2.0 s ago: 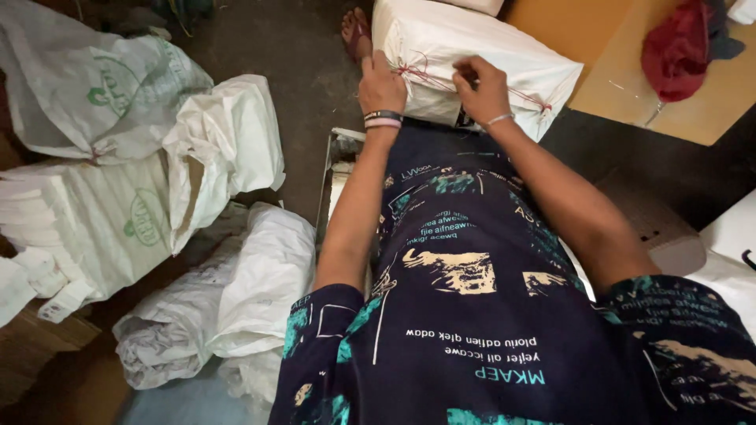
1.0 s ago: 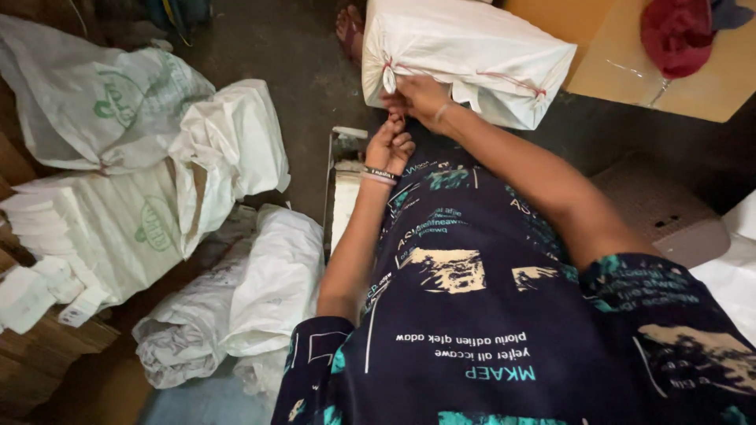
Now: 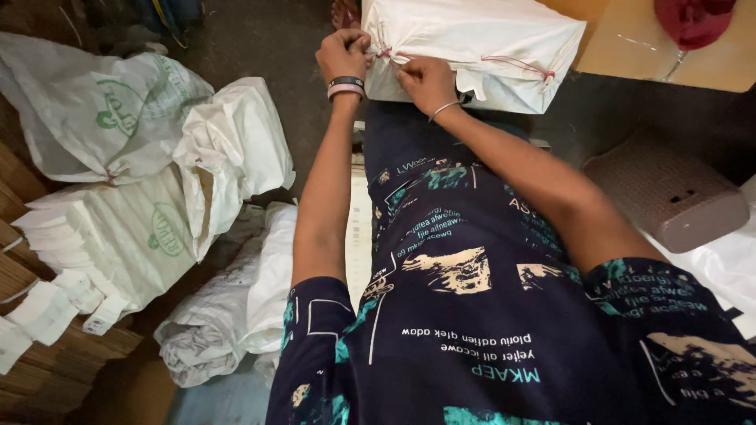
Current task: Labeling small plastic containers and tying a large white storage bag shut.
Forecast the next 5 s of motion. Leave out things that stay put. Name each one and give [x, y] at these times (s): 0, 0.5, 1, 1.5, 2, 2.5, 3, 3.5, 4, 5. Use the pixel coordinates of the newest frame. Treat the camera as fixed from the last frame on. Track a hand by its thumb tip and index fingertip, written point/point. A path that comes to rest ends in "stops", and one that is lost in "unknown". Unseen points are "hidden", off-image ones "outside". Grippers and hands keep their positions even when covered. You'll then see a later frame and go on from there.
large white storage bag: [470, 50] [468, 48] [463, 45] [461, 40] [461, 45] [489, 36] [473, 47] [483, 37] [474, 43] [464, 41]
thin red string: [487, 59] [473, 63] [451, 64] [458, 59] [446, 66] [553, 61] [511, 72] [565, 65] [575, 69] [499, 66]
left hand: [363, 34]/[366, 33] [358, 60]/[361, 60] [330, 33]/[334, 27] [327, 80]/[322, 75] [357, 67]/[364, 65] [404, 58]/[413, 43] [419, 87]/[417, 86] [496, 84]/[506, 58] [509, 96]/[517, 70] [562, 72]/[558, 63]
right hand: [399, 72]/[402, 70] [395, 56]/[387, 42] [364, 109]/[365, 105] [487, 70]/[500, 83] [472, 17]/[469, 8] [572, 97]/[590, 89] [522, 68]/[532, 55] outside [580, 82]/[584, 67] [577, 71]/[577, 52]

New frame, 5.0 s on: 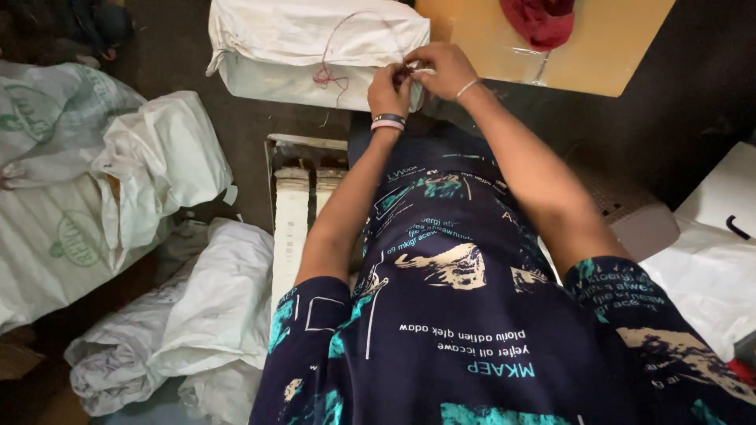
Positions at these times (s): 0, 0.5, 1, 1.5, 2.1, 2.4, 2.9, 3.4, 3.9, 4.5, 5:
thin red string: [328, 68] [324, 68] [323, 54] [331, 43] [322, 17] [317, 15] [405, 82] [417, 76] [415, 68] [431, 79] [448, 57]
left hand: [410, 79]/[404, 70] [397, 83]/[397, 69] [410, 79]/[402, 72] [410, 80]/[403, 73] [406, 87]/[397, 86] [404, 91]/[399, 87] [400, 97]/[405, 95] [424, 79]/[431, 70] [415, 61]/[414, 70] [406, 98]/[410, 94] [407, 83]/[403, 71]
right hand: [415, 76]/[410, 58] [401, 67]/[403, 59] [407, 61]/[408, 52] [409, 51]/[410, 47] [404, 59]/[405, 55] [402, 64]/[402, 56] [406, 60]/[407, 55] [450, 26]/[440, 48] [420, 67]/[421, 67] [454, 89]/[456, 90] [456, 80]/[458, 84]

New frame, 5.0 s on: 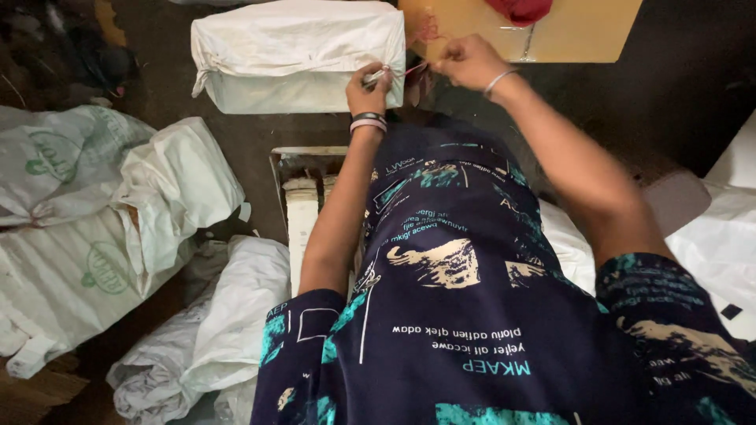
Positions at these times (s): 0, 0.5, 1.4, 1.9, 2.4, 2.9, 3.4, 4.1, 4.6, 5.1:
large white storage bag: [298, 57] [295, 58] [304, 53] [320, 52] [313, 53] [307, 51] [302, 52] [305, 49] stops
thin red string: [423, 42] [405, 88] [412, 62] [392, 57] [415, 58] [434, 44] [406, 47] [411, 49] [408, 42] [432, 41]
left hand: [389, 77]/[383, 65] [391, 80]/[382, 78] [379, 94]/[378, 91] [409, 95]/[408, 103] [436, 110]/[436, 82] [446, 121]/[439, 73] [384, 91]/[366, 78] [388, 75]/[385, 73] [392, 81]/[387, 85] [391, 84]/[390, 91]
right hand: [435, 65]/[438, 69] [424, 106]/[428, 99] [417, 93]/[413, 91] [388, 95]/[388, 86] [415, 94]/[407, 88] [426, 79]/[423, 85] [405, 83]/[398, 78] [400, 81]/[397, 87] [401, 81]/[399, 89] [404, 81]/[401, 81]

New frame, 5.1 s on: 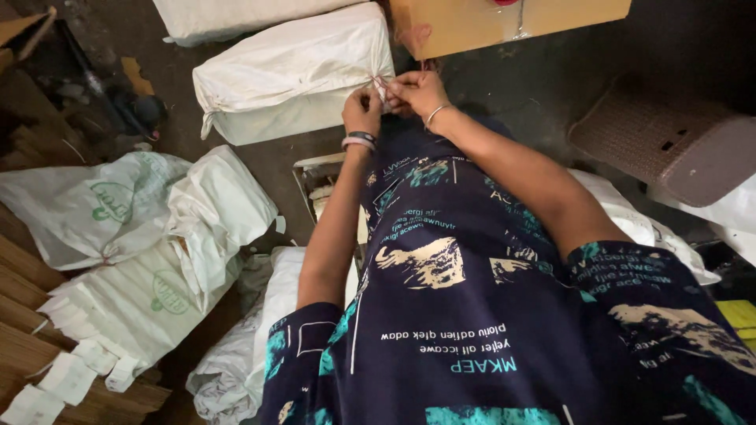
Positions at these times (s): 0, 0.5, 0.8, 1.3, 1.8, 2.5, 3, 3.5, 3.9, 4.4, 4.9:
thin red string: [413, 40] [418, 43] [421, 42] [415, 52] [412, 66] [427, 58] [421, 74] [485, 43] [373, 79] stops
left hand: [379, 92]/[380, 97] [377, 88]/[383, 93] [381, 88]/[388, 96] [430, 108]/[428, 105] [385, 88]/[374, 69] [390, 75]/[385, 72] [377, 64]/[375, 64] [389, 119]/[389, 113] [366, 131]/[361, 126] [386, 92]/[387, 89] [368, 151]/[384, 140]
right hand: [391, 87]/[389, 87] [389, 86]/[385, 81] [388, 89]/[382, 80] [425, 93]/[416, 90] [438, 49]/[433, 47] outside/[544, 3] [457, 59]/[453, 50] [397, 64]/[393, 50] [387, 75]/[384, 71] [392, 82]/[383, 63] [398, 109]/[402, 98]

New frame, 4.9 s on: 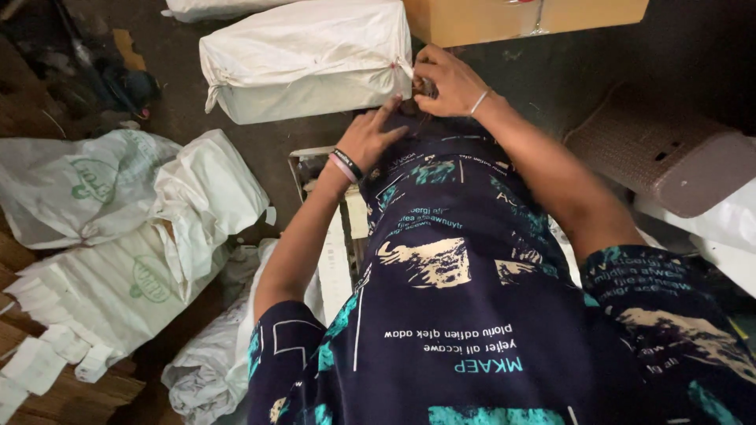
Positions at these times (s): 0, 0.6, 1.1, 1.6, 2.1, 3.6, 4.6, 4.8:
thin red string: [397, 66] [455, 87] [527, 110] hidden hidden [370, 79] [439, 82] [433, 87]
left hand: [386, 137]/[403, 127] [404, 58]/[403, 51] [389, 53]/[393, 51] [389, 67]/[381, 66] [401, 58]/[395, 56] [352, 107]/[349, 105] [406, 91]/[409, 81] [403, 103]/[393, 104]
right hand: [419, 96]/[424, 85] [539, 129]/[537, 135] [604, 155]/[619, 159] [395, 58]/[395, 55] [413, 55]/[417, 46] [386, 69]/[388, 65] [434, 117]/[421, 104] [420, 108]/[421, 93]

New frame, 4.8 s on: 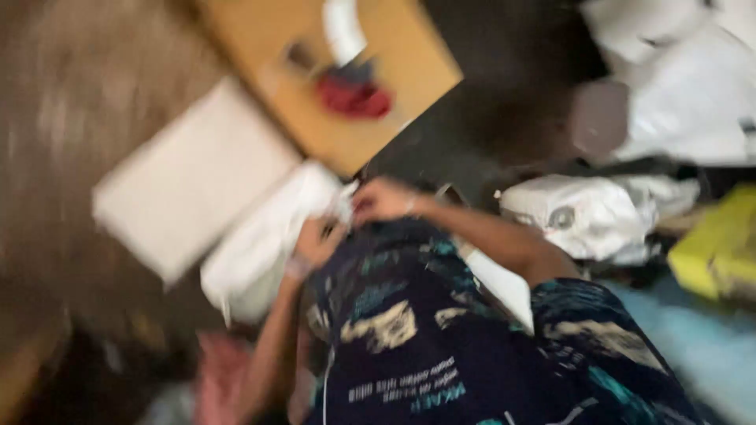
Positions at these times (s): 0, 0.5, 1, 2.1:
large white storage bag: [269, 242] [266, 249] outside [338, 225]
thin red string: [357, 205] [320, 217] outside hidden
left hand: [345, 227]/[341, 232] [310, 222]/[313, 226] outside/[480, 7] [337, 264]/[306, 251]
right hand: [358, 222]/[353, 213] [362, 196]/[348, 181] [492, 3]/outside outside

